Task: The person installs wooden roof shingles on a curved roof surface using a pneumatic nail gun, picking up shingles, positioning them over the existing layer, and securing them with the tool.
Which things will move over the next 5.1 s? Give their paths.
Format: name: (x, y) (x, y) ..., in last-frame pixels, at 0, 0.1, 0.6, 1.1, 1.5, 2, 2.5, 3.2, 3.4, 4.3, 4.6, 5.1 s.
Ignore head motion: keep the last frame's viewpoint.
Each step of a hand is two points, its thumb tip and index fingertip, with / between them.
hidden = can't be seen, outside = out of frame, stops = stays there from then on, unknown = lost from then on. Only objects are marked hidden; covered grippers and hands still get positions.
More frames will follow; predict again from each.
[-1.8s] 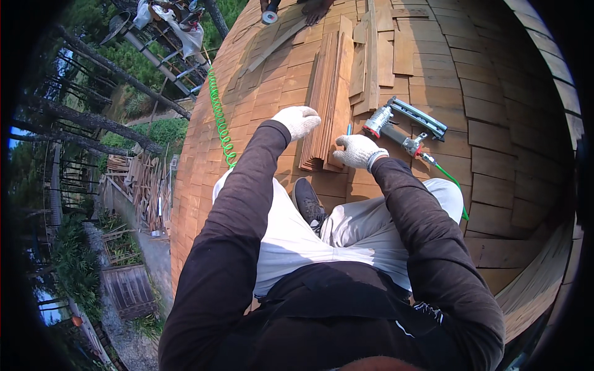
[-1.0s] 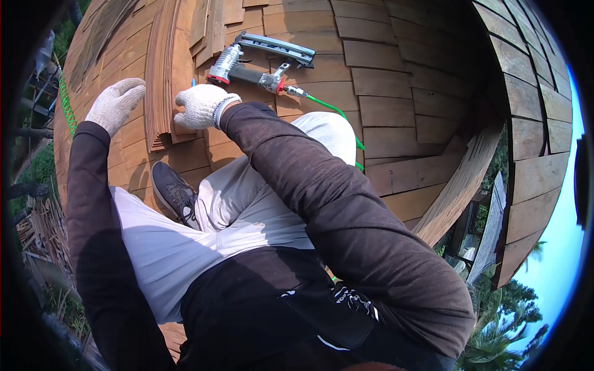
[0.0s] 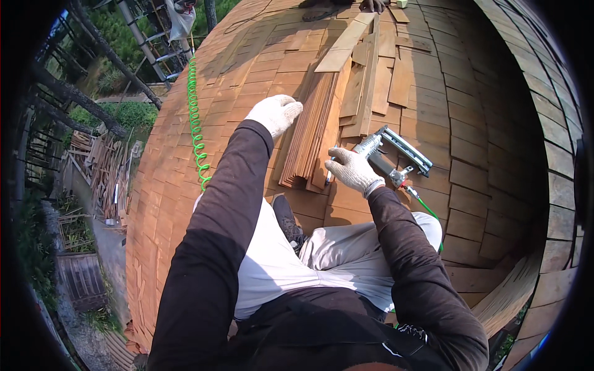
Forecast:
angle-cut wooden shingle: (337, 54) (337, 54) (348, 102) (310, 137) (321, 163) (323, 177) (325, 159) (365, 133) (421, 129) (513, 187) (529, 185) (527, 173)
angle-cut wooden shingle: (358, 25) (358, 25) (358, 25) (331, 31) (359, 107) (360, 109) (406, 86) (398, 97) stops
left hand: (301, 107)/(294, 106) (305, 106)/(300, 106) (313, 118)/(311, 117) (312, 93)/(321, 95) (340, 125)/(337, 122) (347, 149)/(344, 146) (330, 120)/(328, 119) (349, 96)/(349, 93) (403, 101)/(402, 92) (447, 261)/(463, 240) (436, 263)/(448, 252) (436, 259)/(448, 249)
right hand: (328, 162)/(333, 151) (339, 137)/(342, 131) (345, 126)/(344, 126) (311, 196)/(308, 193) (365, 119)/(353, 126) (350, 126)/(348, 120) (386, 114)/(380, 114) (365, 204)/(389, 162) (386, 207)/(422, 172) (506, 221)/(514, 211) (526, 198)/(530, 192) (525, 175)/(535, 185)

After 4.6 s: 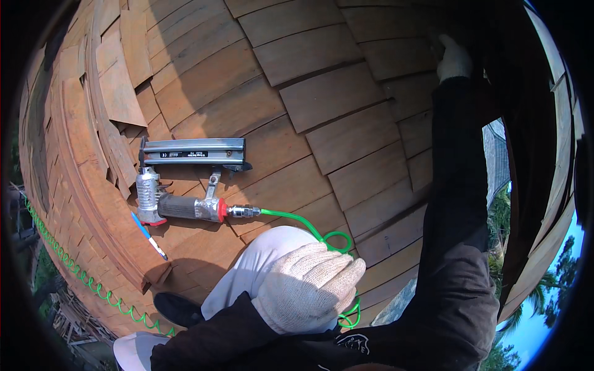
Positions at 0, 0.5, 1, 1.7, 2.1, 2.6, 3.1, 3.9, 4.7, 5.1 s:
angle-cut wooden shingle: (444, 37) (431, 21) (432, 15) (431, 14) (431, 13) (430, 13) (428, 17) hidden hidden hidden
left hand: (344, 297)/(357, 266) (340, 298)/(352, 270) (341, 298)/(355, 270) (341, 296)/(356, 266) (339, 296)/(355, 270) (340, 297)/(354, 268) (337, 282)/(355, 262) (325, 278)/(345, 265) (325, 286)/(343, 271) (325, 286)/(343, 273)
right hand: (439, 49)/(441, 39) (427, 21)/(446, 28) (437, 12)/(440, 15) (416, 13)/(440, 13) (415, 12)/(441, 13) (418, 13)/(440, 13) (415, 22)/(429, 15) (412, 17)/(429, 12) (305, 157)/(312, 129) (288, 163)/(294, 136)

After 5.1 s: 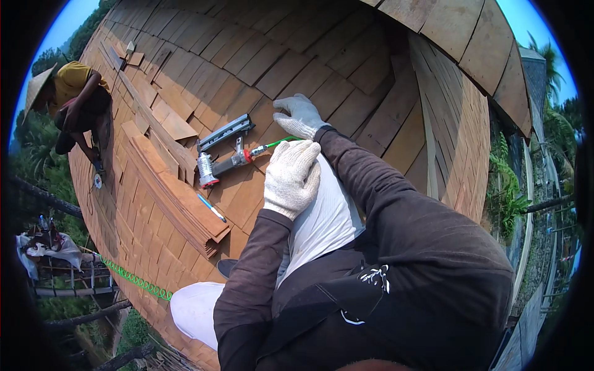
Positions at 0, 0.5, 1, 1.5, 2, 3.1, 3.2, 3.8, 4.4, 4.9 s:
left hand: (315, 167)/(317, 148) (318, 167)/(320, 147) (320, 167)/(321, 146) (318, 171)/(319, 152) (308, 176)/(312, 152) (310, 178)/(314, 154) (310, 178)/(314, 155) (309, 174)/(312, 151) (325, 178)/(325, 160) (360, 207)/(355, 205)
right hand: (277, 117)/(278, 105) (279, 120)/(279, 115) (279, 120)/(283, 116) (302, 45)/(308, 34) (310, 14)/outside (310, 14)/(321, 0) (310, 14)/(321, 0) (308, 13)/outside (246, 172)/(219, 154) (240, 157)/(220, 143)

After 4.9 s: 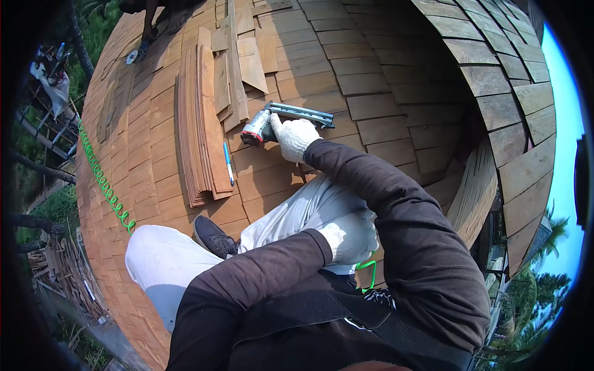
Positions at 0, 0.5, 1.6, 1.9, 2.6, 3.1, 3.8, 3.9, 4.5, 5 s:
pneumatic nail gun: (280, 125) (399, 80) (440, 83) (442, 84) (439, 79) (379, 75) (272, 134) (273, 135) (268, 136) (264, 136)
left hand: (363, 252)/(360, 248) (367, 251)/(367, 246) (370, 248)/(366, 244) (370, 249)/(365, 245) (369, 248)/(365, 243) (373, 246)/(369, 244) (270, 243)/(272, 223) (274, 244)/(275, 224) (266, 228)/(265, 210) (263, 219)/(257, 202)
right hand: (287, 142)/(278, 116) (400, 67)/(397, 75) (441, 61)/(440, 67) (443, 61)/(441, 66) (440, 58)/(439, 63) (384, 90)/(385, 67) (282, 155)/(256, 133) (282, 158)/(256, 134) (275, 159)/(260, 131) (260, 148)/(263, 132)

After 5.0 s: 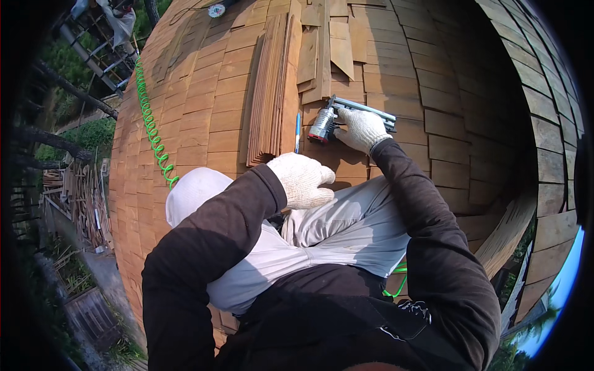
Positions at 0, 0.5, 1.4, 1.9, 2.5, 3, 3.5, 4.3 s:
pneumatic nail gun: (343, 121) (356, 130) stops
angle-cut wooden shingle: (341, 54) (341, 54) (377, 52) (397, 112) (471, 152) (511, 143) (507, 135) (502, 125)
left hand: (329, 198)/(325, 180) (331, 202)/(326, 189) (332, 141)/(324, 108) (349, 109)/(343, 108) (460, 168)/(463, 149) (418, 229)/(431, 212) (417, 225)/(425, 211) (414, 225)/(427, 212)
right hand: (337, 131)/(343, 116) (355, 96)/(361, 85) (403, 73)/(398, 72) (460, 147)/(451, 134) (461, 170)/(450, 157) (504, 145)/(508, 142) (508, 132)/(508, 137) (497, 122)/(506, 122)

